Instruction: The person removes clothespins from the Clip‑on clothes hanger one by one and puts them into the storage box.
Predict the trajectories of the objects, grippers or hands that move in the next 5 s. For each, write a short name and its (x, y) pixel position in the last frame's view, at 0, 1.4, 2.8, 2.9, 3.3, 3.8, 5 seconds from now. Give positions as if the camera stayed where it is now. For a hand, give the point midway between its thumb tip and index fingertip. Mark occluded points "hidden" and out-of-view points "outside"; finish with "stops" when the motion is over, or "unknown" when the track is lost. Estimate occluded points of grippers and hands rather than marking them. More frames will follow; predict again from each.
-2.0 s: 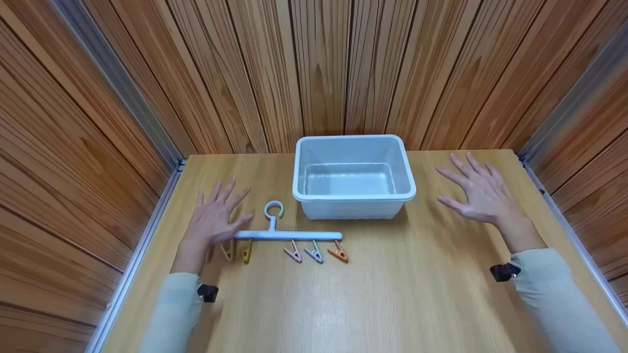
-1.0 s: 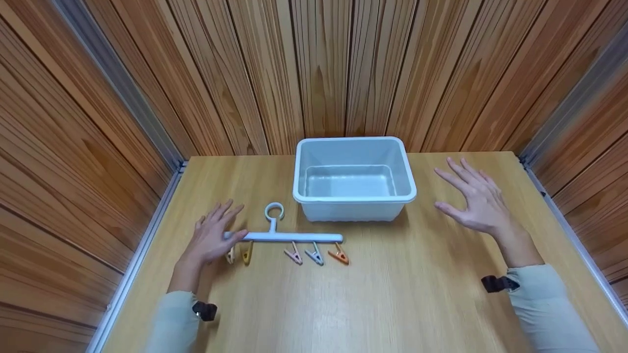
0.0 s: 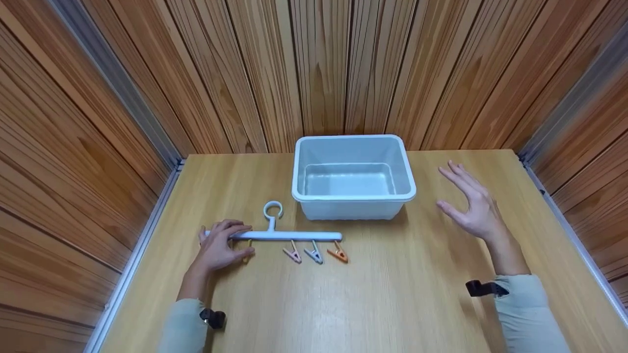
light blue clip-on clothes hanger: (273, 234) (272, 236) (264, 231) (263, 229) (260, 224) (262, 220) (277, 208)
orange clothespin: (339, 255) (339, 255) (334, 256) (333, 253) (333, 245) (335, 243) (355, 231)
gray-blue clothespin: (315, 255) (315, 255) (311, 255) (309, 251) (307, 244) (309, 242) (328, 230)
left hand: (258, 239) (256, 236) (247, 231) (246, 230) (244, 224) (244, 221) (259, 210)
right hand: (443, 187) (445, 188) (434, 197) (433, 198) (428, 203) (429, 200) (415, 198)

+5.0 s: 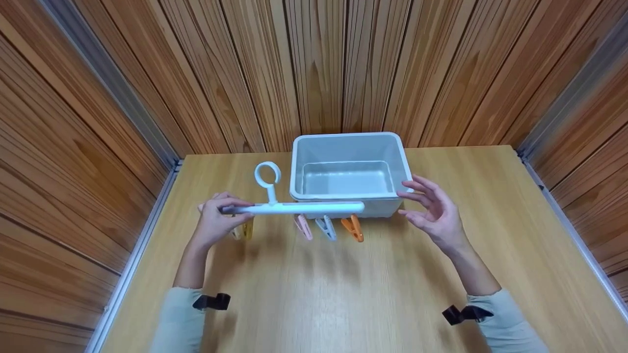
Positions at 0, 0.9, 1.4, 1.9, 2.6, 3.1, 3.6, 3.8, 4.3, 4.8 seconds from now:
light blue clip-on clothes hanger: (275, 208) (288, 194) (298, 194) (303, 195) (306, 197) (309, 198) (316, 202) (316, 201) (315, 199) (315, 196)
orange clothespin: (354, 229) (373, 205) (385, 204) (390, 203) (391, 203) (393, 201) (398, 199) (397, 198) (396, 195) (394, 193)
gray-blue clothespin: (327, 228) (344, 207) (356, 208) (361, 208) (361, 209) (362, 207) (368, 207) (369, 207) (366, 206) (367, 202)
left hand: (258, 210) (268, 198) (279, 199) (284, 200) (287, 202) (289, 204) (294, 214) (293, 214) (288, 213) (288, 209)
right hand: (413, 196) (398, 198) (397, 198) (394, 201) (396, 198) (403, 196) (407, 193) (407, 193) (405, 189) (400, 192)

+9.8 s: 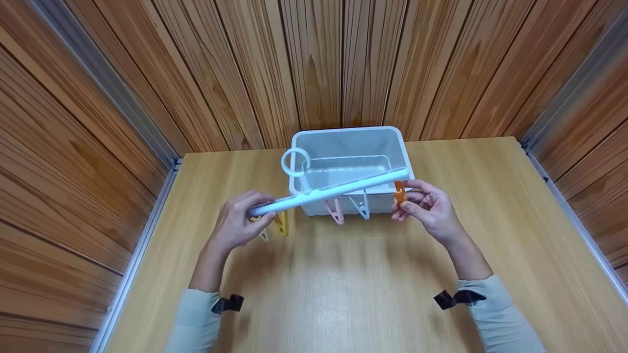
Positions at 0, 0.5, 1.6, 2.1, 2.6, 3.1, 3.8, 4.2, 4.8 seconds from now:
light blue clip-on clothes hanger: (310, 196) (310, 197) (314, 200) (315, 198) (312, 197) (312, 198) (312, 198) (311, 198) (300, 186)
orange clothespin: (400, 193) (397, 200) (400, 213) (397, 208) (397, 202) (404, 191) (400, 191) (399, 190) (397, 182)
gray-blue clothespin: (361, 206) (361, 206) (365, 214) (366, 208) (363, 208) (365, 209) (364, 206) (366, 205) (352, 184)

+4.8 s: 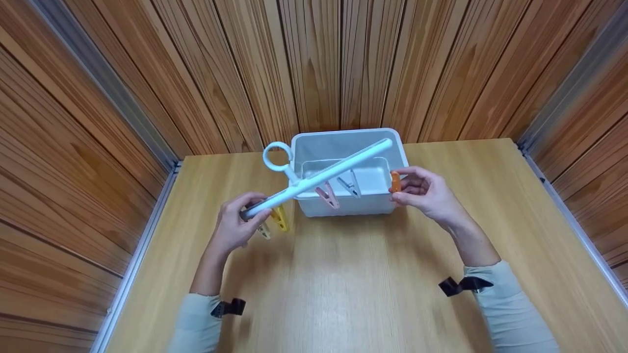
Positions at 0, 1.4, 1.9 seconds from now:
light blue clip-on clothes hanger: (299, 187) (282, 187) (280, 187)
orange clothespin: (395, 182) (368, 151) (365, 150)
gray-blue clothespin: (350, 184) (329, 179) (327, 179)
left hand: (274, 205) (261, 209) (258, 209)
right hand: (397, 186) (371, 155) (369, 153)

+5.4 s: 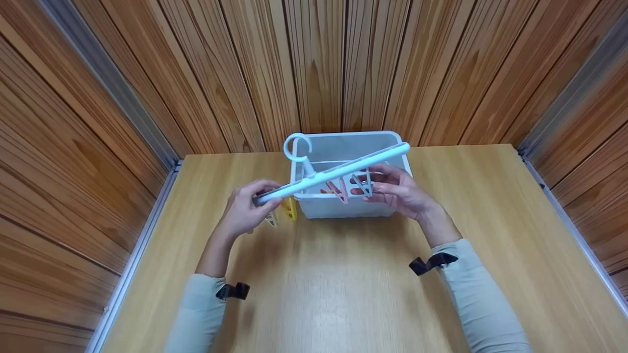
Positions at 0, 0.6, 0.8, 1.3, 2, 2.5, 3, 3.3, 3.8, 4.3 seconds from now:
gray-blue clothespin: (364, 186) (365, 188) (366, 189) (368, 193) (370, 195) (371, 193) (376, 182) (375, 184) (375, 184) (374, 174)
right hand: (373, 177) (371, 183) (370, 183) (370, 189) (371, 192) (372, 190) (375, 183) (374, 181) (375, 183) (379, 173)

